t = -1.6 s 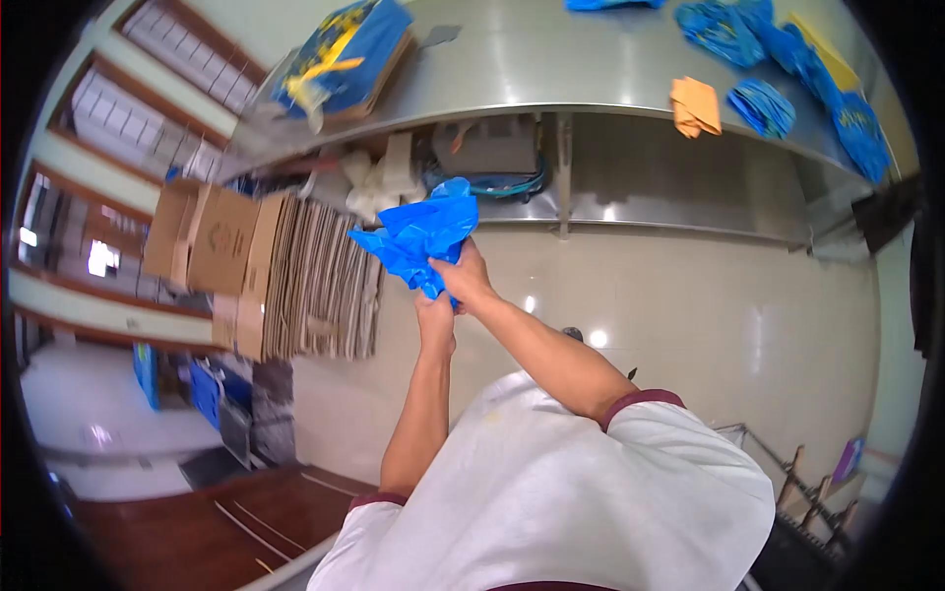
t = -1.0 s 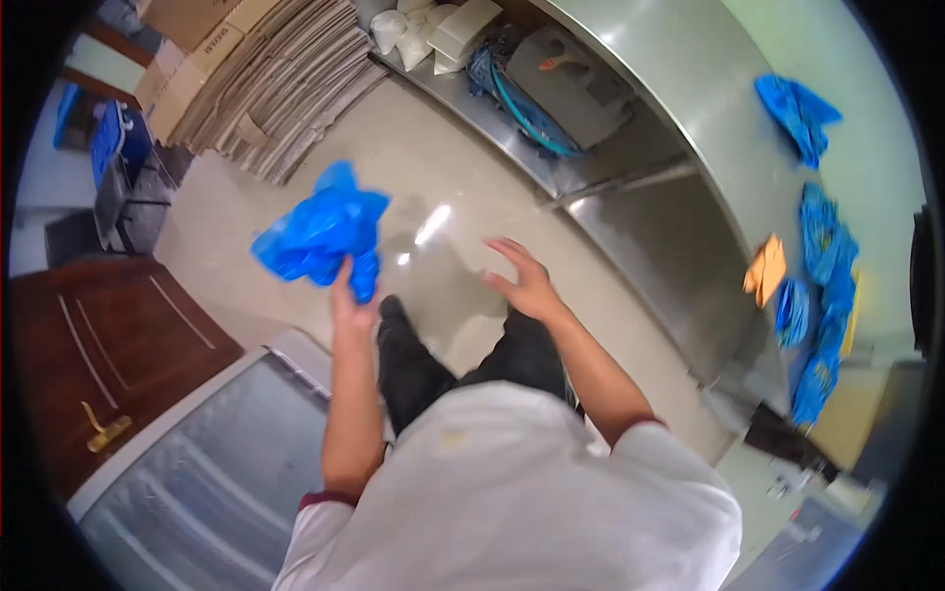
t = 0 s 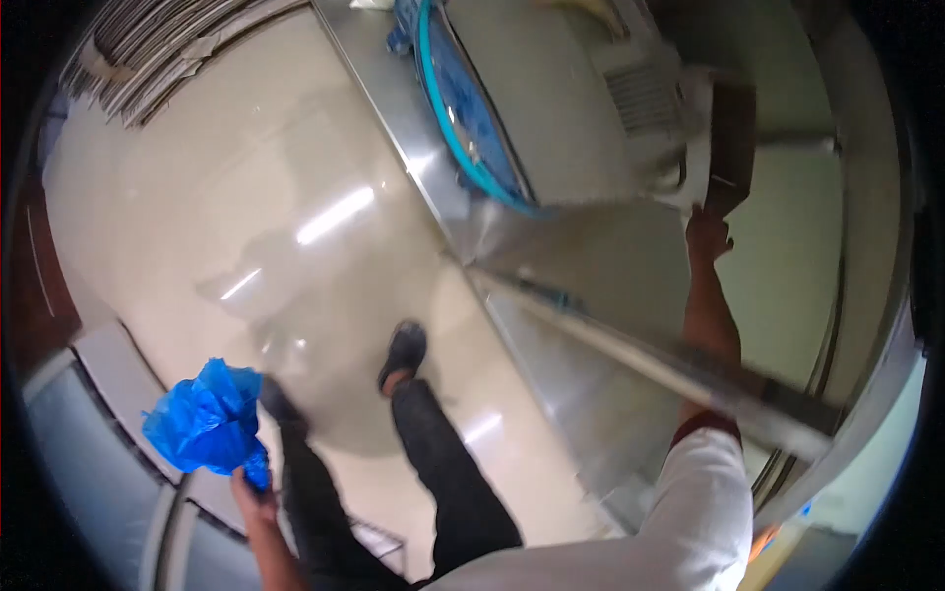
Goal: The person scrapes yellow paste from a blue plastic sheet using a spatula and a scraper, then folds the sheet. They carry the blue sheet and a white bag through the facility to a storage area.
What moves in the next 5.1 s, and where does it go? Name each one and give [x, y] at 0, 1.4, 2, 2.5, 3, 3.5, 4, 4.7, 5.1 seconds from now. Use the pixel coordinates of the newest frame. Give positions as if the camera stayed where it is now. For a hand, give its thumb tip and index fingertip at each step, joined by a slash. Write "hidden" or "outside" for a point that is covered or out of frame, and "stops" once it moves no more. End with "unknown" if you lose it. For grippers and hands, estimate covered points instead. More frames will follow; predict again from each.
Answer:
crumpled blue plastic sheet: [210, 423] [217, 522] hidden hidden hidden hidden hidden hidden hidden
small open cardboard box: [718, 145] [545, 500] hidden hidden hidden hidden hidden hidden hidden
left hand: [238, 462]/[243, 454] [259, 555]/[265, 520] unknown
right hand: [697, 206]/[706, 213] [538, 449]/[529, 442] unknown

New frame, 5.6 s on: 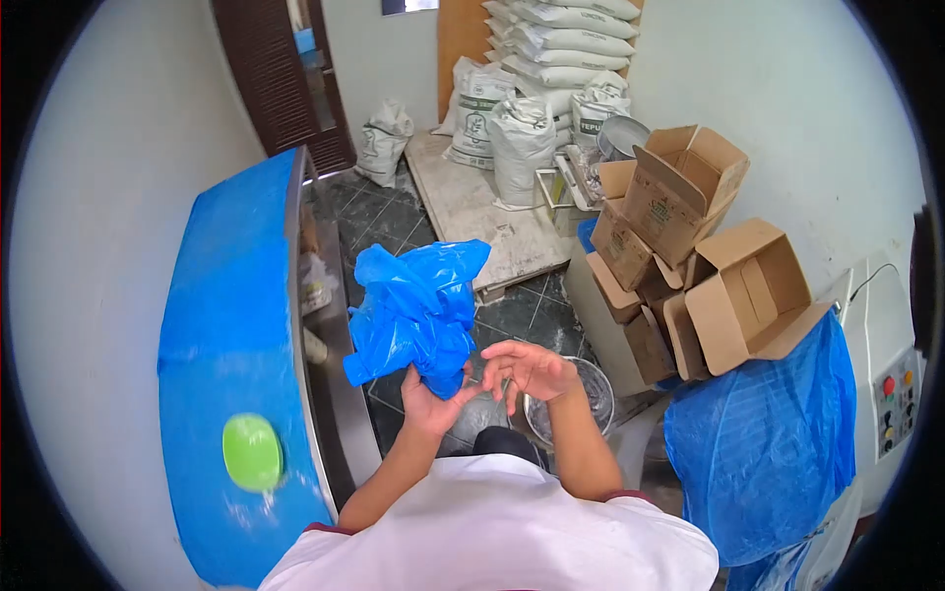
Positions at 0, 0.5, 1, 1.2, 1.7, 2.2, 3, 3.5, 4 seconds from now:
crumpled blue plastic sheet: [416, 312] [416, 134] [407, 112] [407, 94] [380, 67] [371, 69] [358, 113] [366, 103] [367, 92]
open white sack with rolled rim: [382, 143] [382, 143] [382, 143] [382, 143] [382, 143] [382, 143] [387, 138] [393, 121] [391, 118]
left hand: [413, 354]/[446, 342] [416, 155]/[432, 152] [408, 117]/[418, 120] [409, 98]/[418, 102] [384, 68]/[391, 74] [376, 69]/[382, 75] [363, 110]/[366, 117] [370, 101]/[373, 106] [372, 90]/[376, 95]
right hand: [562, 363]/[481, 355] [514, 147]/[486, 157] [514, 134]/[512, 138] [507, 104]/[507, 108] [501, 86]/[508, 84] [477, 76]/[480, 76] [407, 117]/[411, 120] [408, 105]/[413, 110] [419, 96]/[423, 99]

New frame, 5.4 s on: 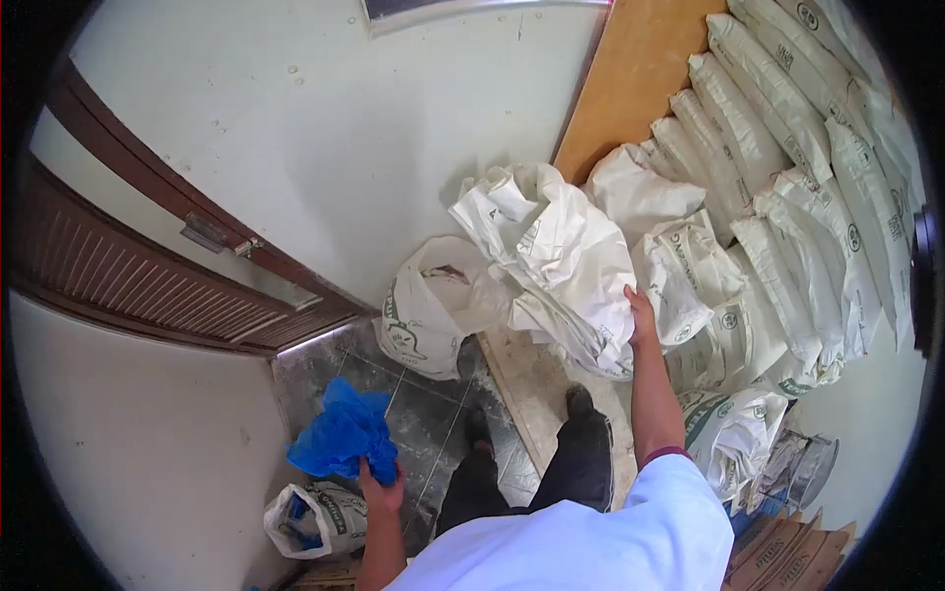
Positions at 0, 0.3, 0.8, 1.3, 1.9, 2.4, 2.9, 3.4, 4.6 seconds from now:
crumpled blue plastic sheet: [345, 433] [343, 427] [443, 324] [659, 418] outside outside hidden hidden hidden
folded empty white flour sack: [555, 263] [550, 273] [672, 318] outside outside hidden hidden hidden hidden
left hand: [361, 458]/[372, 454] [355, 450]/[368, 446] [431, 353]/[447, 357] [628, 435]/[631, 441] outside outside unknown
right hand: [626, 286]/[617, 279] [617, 300]/[610, 292] [726, 395]/[720, 375] outside outside unknown

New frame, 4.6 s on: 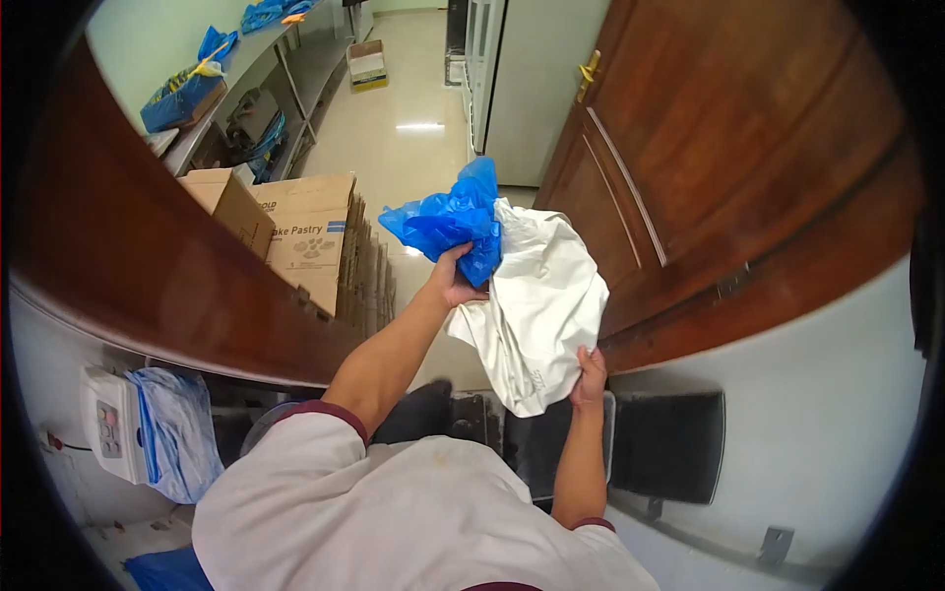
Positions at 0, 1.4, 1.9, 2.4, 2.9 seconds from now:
crumpled blue plastic sheet: [450, 222] [351, 4] outside outside outside
folded empty white flour sack: [534, 307] [385, 20] [386, 3] outside outside
left hand: [472, 243]/[491, 249] [369, 4]/[367, 5] outside outside outside
right hand: [582, 346]/[574, 332] [394, 36]/[400, 32] [394, 14]/[396, 14] outside outside

